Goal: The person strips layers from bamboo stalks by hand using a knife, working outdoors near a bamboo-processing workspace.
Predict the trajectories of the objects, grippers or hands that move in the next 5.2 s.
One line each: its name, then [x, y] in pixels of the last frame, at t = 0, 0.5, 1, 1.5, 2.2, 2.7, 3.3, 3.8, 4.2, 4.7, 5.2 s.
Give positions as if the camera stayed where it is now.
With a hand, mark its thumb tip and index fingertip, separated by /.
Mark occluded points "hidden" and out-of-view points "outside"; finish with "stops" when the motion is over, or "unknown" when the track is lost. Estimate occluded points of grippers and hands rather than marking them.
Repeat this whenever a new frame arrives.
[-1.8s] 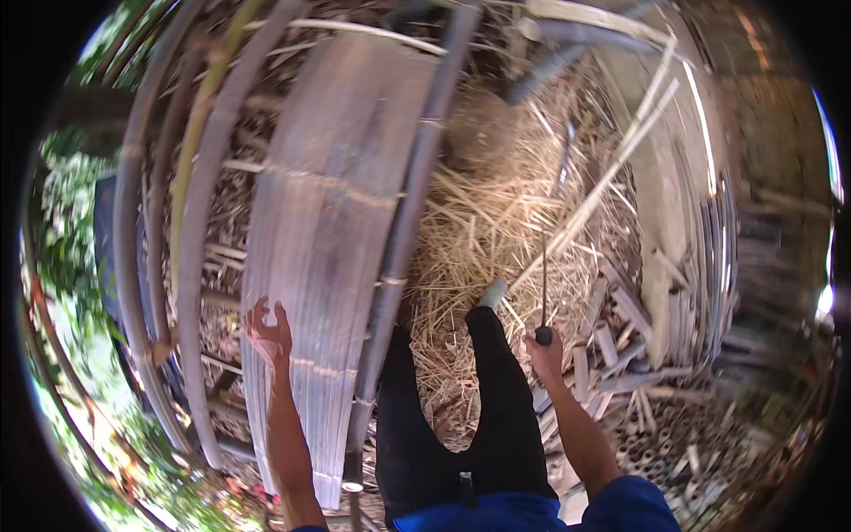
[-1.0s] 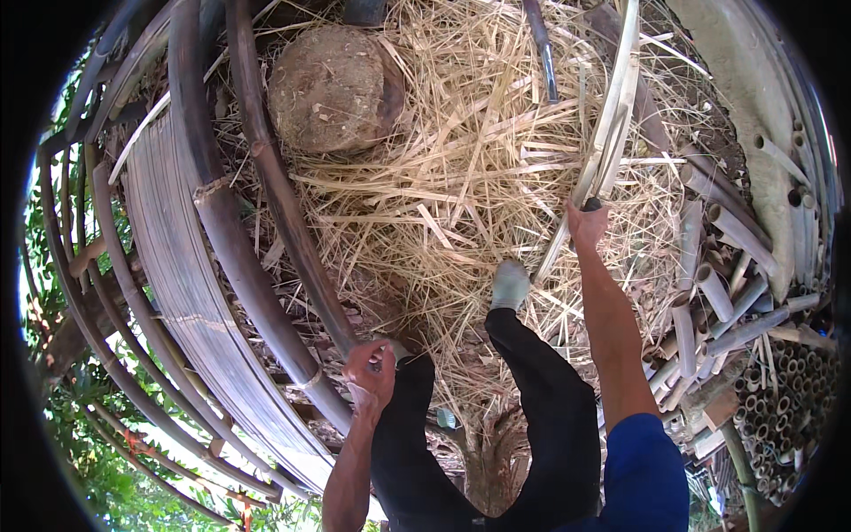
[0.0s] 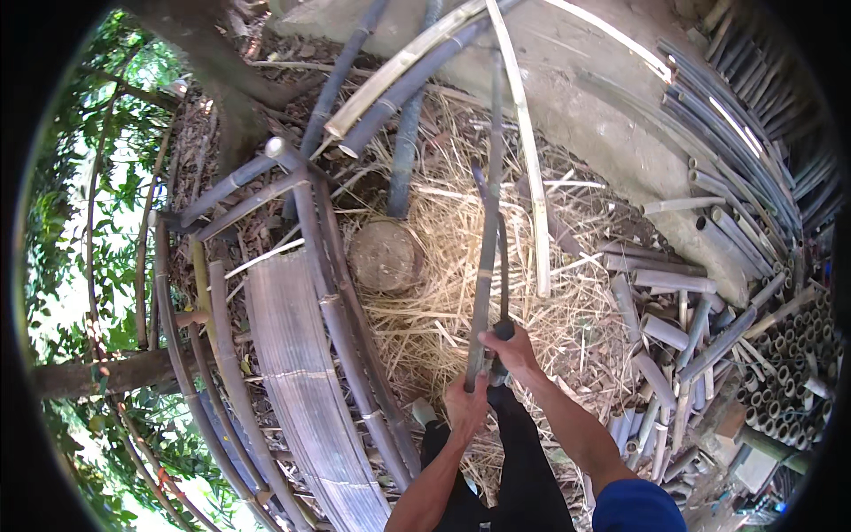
machete with black handle: [504, 279] [393, 142] [362, 355] [322, 384] [148, 437] [157, 438] [244, 407] [244, 404] [442, 395] [438, 361] [426, 332]
narrow green bamboo strip: [491, 219] [405, 167] [283, 155] [230, 300] [231, 288] [253, 314] [289, 311] [321, 327] [343, 310] [388, 291] [410, 293]
left hand: [482, 376]/[476, 381] [402, 472]/[396, 473] [88, 342]/[81, 299] unknown
right hand: [485, 333]/[491, 329] [355, 195]/[369, 202] [337, 375]/[362, 349] [350, 435]/[363, 418] [224, 528]/[214, 492] [215, 504]/[203, 466] [286, 445]/[288, 406] [280, 442]/[294, 422] [442, 408]/[441, 381] [454, 384]/[463, 365] [445, 372]/[449, 357]

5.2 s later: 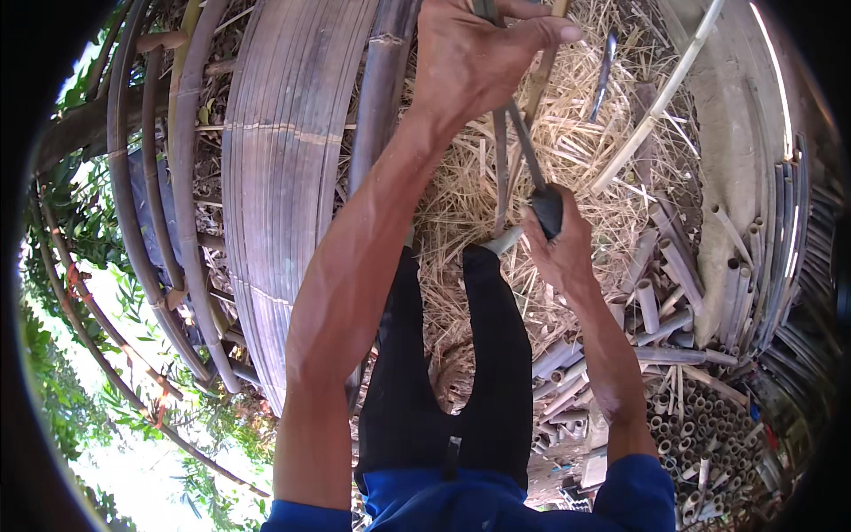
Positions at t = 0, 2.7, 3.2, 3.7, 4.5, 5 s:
machete with black handle: [528, 153] [494, 70] [526, 124] [406, 8] [338, 297] [316, 264]
narrow green bamboo strip: [509, 93] hidden hidden hidden [297, 371] [281, 368]
right hand: [524, 218]/[536, 202] [501, 107]/[507, 95] [537, 199]/[545, 190] [435, 136]/[456, 79] [376, 345]/[396, 309] [370, 321]/[363, 262]

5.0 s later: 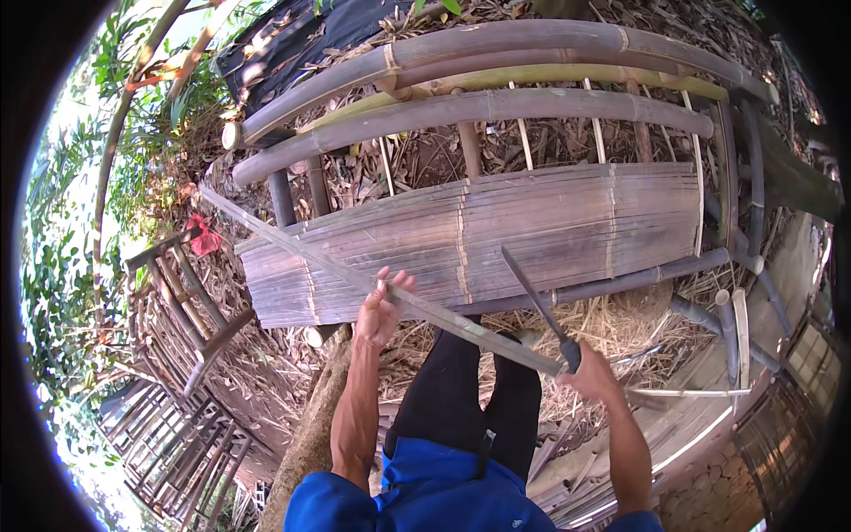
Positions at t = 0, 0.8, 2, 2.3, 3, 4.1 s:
machete with black handle: [539, 303] [571, 227] [545, 297] [545, 301] [615, 396] [600, 393]
narrow green bamboo strip: [392, 293] [516, 269] [522, 166] [522, 167] hidden hidden
wide pale bamboo strip: [685, 392] [685, 392] [685, 392] [685, 392] [685, 392] [648, 410]
left hand: [378, 280]/[389, 269] [514, 329]/[523, 285] [521, 164]/[508, 157] [523, 169]/[509, 161] [556, 260]/[562, 250] [580, 373]/[587, 360]
right hand: [558, 382]/[576, 352] [608, 296]/[624, 275] [560, 365]/[579, 349] [549, 365]/[568, 354] [584, 393]/[580, 400] [596, 386]/[593, 389]

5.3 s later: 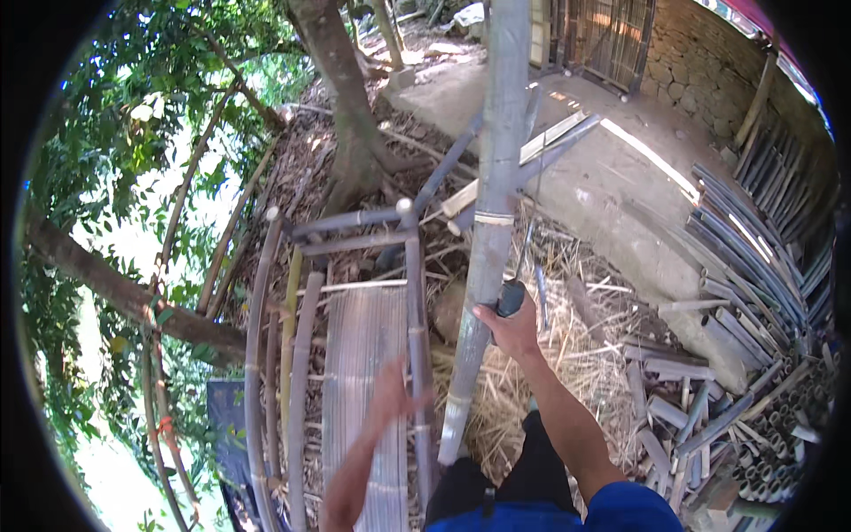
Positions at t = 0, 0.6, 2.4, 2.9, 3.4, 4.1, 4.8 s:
machete with black handle: [523, 253] [472, 377] [505, 443] [498, 441] [574, 414] [502, 371] [419, 406]
wide pale bamboo strip: [492, 219] [281, 349] hidden hidden [285, 345] [305, 394] [353, 428]
left hand: [430, 396]/[404, 355] [270, 359]/[258, 339] unknown
right hand: [476, 308]/[489, 292] [480, 438]/[496, 420] [533, 478]/[544, 462] [544, 478]/[551, 462] [585, 449]/[596, 440] [532, 442]/[543, 421] [474, 499]/[492, 478]

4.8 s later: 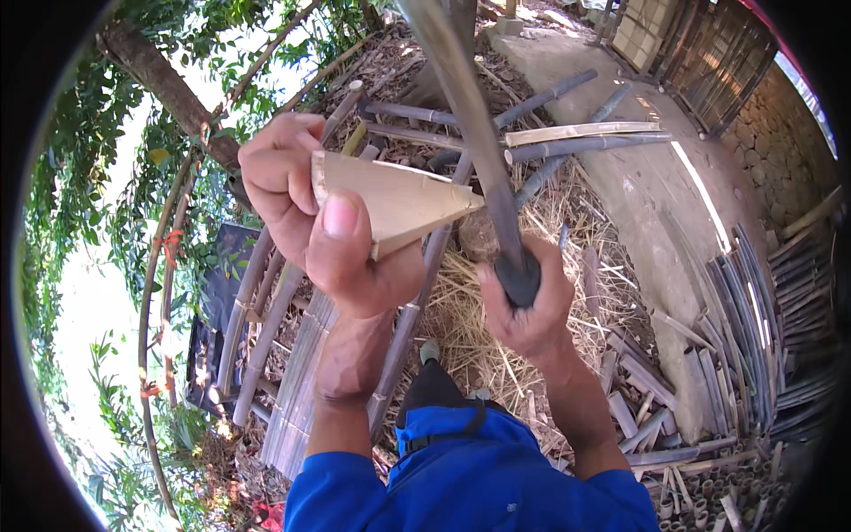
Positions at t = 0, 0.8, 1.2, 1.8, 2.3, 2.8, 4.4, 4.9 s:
machete with black handle: [481, 140] [462, 242] [536, 240] [712, 195] [707, 219] [712, 231] [637, 182] [605, 180]
wide pale bamboo strip: [392, 199] [379, 210] [409, 137] [650, 214] [673, 241] [684, 243] [657, 146] [663, 128]
left hand: [334, 208]/[325, 171] [257, 212]/[263, 156] [311, 119]/[325, 87] [642, 227]/[659, 191] [659, 247]/[681, 226] [670, 251]/[691, 226] [714, 140]/[702, 120] [739, 145]/[727, 129]
right hand: [479, 262]/[505, 233] [476, 281]/[491, 264] [534, 289]/[543, 290] [645, 358]/[685, 313] [641, 386]/[687, 344] [650, 388]/[694, 344] [617, 246]/[627, 225] [595, 233]/[598, 220]

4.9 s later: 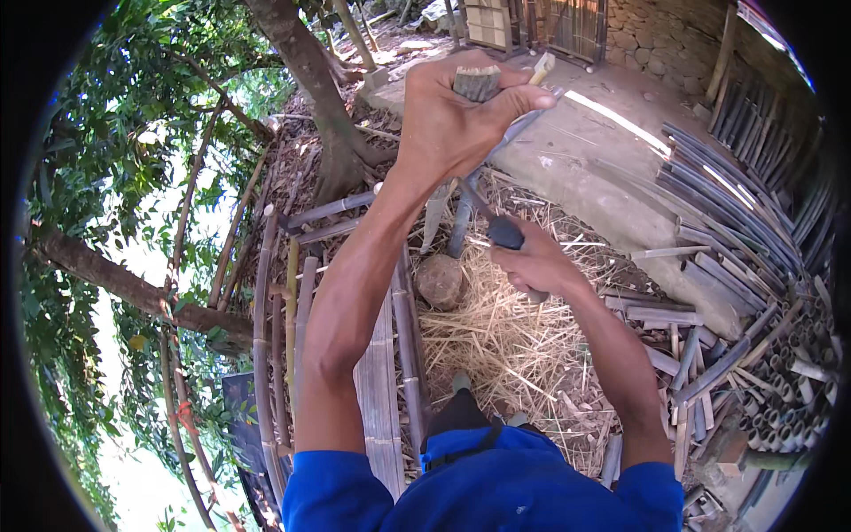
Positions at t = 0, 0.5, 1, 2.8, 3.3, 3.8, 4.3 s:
machete with black handle: [476, 202] [442, 176] [416, 202] [465, 305] [465, 290] [489, 332] [470, 279]
wide pale bamboo strip: [459, 146] [387, 198] [397, 221] [379, 211] [422, 242] [426, 255] [432, 253]
left hand: [548, 94]/[529, 87] [397, 2]/outside outside [364, 105]/[356, 119] [425, 219]/[422, 222] [431, 207]/[426, 216] [438, 194]/[434, 204]
right hand: [490, 257]/[493, 239] [480, 247]/[480, 224] [462, 285]/[464, 248] [467, 313]/[478, 303] [470, 304]/[474, 294] [491, 340]/[496, 332] [478, 317]/[480, 311]

